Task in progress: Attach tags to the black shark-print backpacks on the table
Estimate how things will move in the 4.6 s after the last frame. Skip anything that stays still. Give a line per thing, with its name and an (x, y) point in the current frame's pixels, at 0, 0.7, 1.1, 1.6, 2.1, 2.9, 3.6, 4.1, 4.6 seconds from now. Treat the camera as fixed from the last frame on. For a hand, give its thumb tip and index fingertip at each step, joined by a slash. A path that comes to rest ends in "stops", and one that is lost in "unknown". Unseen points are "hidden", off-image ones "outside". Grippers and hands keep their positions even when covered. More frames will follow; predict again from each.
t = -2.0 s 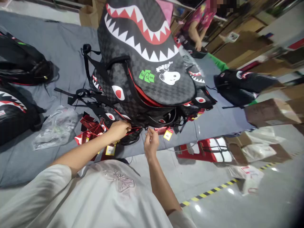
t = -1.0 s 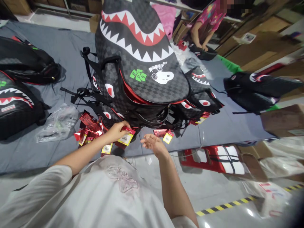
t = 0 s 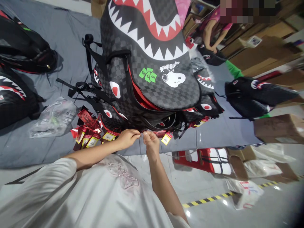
left hand: (139, 135)/(141, 138) (140, 138)/(138, 138) (139, 139)/(139, 140) (139, 138)/(138, 137) (138, 137)/(137, 136) (135, 135)/(136, 136) (137, 134)/(137, 136) (136, 135)/(136, 135) (90, 118)/(90, 120)

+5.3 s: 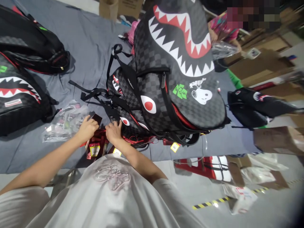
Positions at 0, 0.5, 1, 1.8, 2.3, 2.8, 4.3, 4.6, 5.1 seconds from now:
red and yellow hang tag: hidden (94, 129) (101, 150) (145, 144) (147, 146) (161, 146) (125, 162) (135, 164) (148, 158)
left hand: (95, 127)/(98, 132) (89, 124)/(90, 127) (116, 124)/(122, 123) (160, 138)/(162, 139) (153, 137)/(153, 134) (159, 146)/(164, 145) (153, 142)/(154, 143) (154, 142)/(154, 146) (155, 143)/(155, 142)
right hand: (107, 130)/(106, 130) (112, 134)/(111, 135) (161, 143)/(169, 135) (178, 145)/(174, 142) (171, 151)/(168, 147) (171, 154)/(169, 152) (159, 144)/(158, 145) (163, 142)/(161, 145) (164, 143)/(162, 146)

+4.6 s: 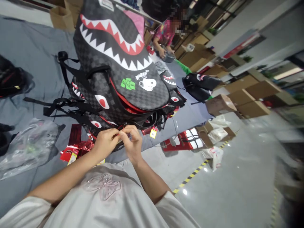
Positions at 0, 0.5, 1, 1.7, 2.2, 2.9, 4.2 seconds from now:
red and yellow hang tag: (101, 161) (114, 151) (115, 154) (114, 156) (112, 157) (112, 156) hidden
left hand: (118, 135)/(119, 139) (120, 135)/(120, 135) (119, 135)/(119, 136) (117, 137)/(121, 135) (117, 137)/(121, 136) (114, 134)/(114, 134) unknown
right hand: (122, 132)/(121, 135) (123, 133)/(123, 136) (125, 134)/(124, 137) (124, 136)/(124, 138) (122, 135)/(123, 138) (122, 134)/(123, 137) (168, 135)/(165, 134)

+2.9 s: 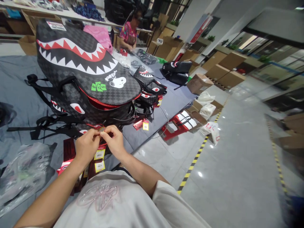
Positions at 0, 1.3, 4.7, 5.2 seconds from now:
black shark-print backpack: hidden (169, 80) (204, 83) (204, 82)
right hand: (102, 132)/(104, 134) (153, 123)/(151, 123) (191, 94)/(187, 96) (186, 92)/(184, 93)

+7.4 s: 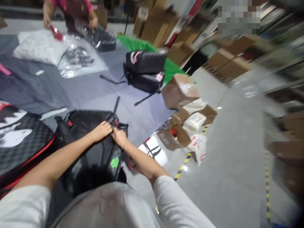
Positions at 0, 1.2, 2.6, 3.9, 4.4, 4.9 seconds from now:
black shark-print backpack: (89, 149) (91, 148) (96, 145) (94, 146) (94, 146) (87, 142)
left hand: (110, 134)/(109, 134) (107, 138)/(111, 133) (101, 132)/(98, 122) (104, 208)/(102, 205) unknown

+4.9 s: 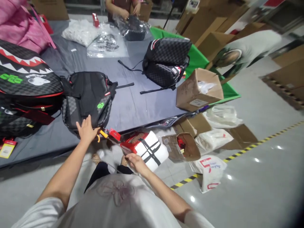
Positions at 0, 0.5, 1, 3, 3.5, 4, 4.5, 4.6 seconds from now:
black shark-print backpack: (88, 101) (86, 101) (86, 101) (104, 109) (102, 111) (102, 110) (105, 109) (105, 107)
yellow air blow gun with hose: (102, 134) (118, 143) (132, 129) (108, 106) (106, 90) (124, 89) (132, 93) (134, 100)
left hand: (99, 125)/(91, 113) (122, 135)/(123, 142) (132, 165)/(137, 145) (81, 124)/(90, 125) (99, 123)/(93, 117) (125, 127)/(117, 116) (107, 114)/(110, 117) (115, 115)/(110, 113)
right hand: (133, 155)/(132, 157) (114, 179)/(113, 175) (129, 131)/(128, 128) (106, 101)/(113, 102) (106, 95)/(114, 97) (125, 90)/(130, 93) (134, 96)/(142, 100) (133, 97)/(141, 100)

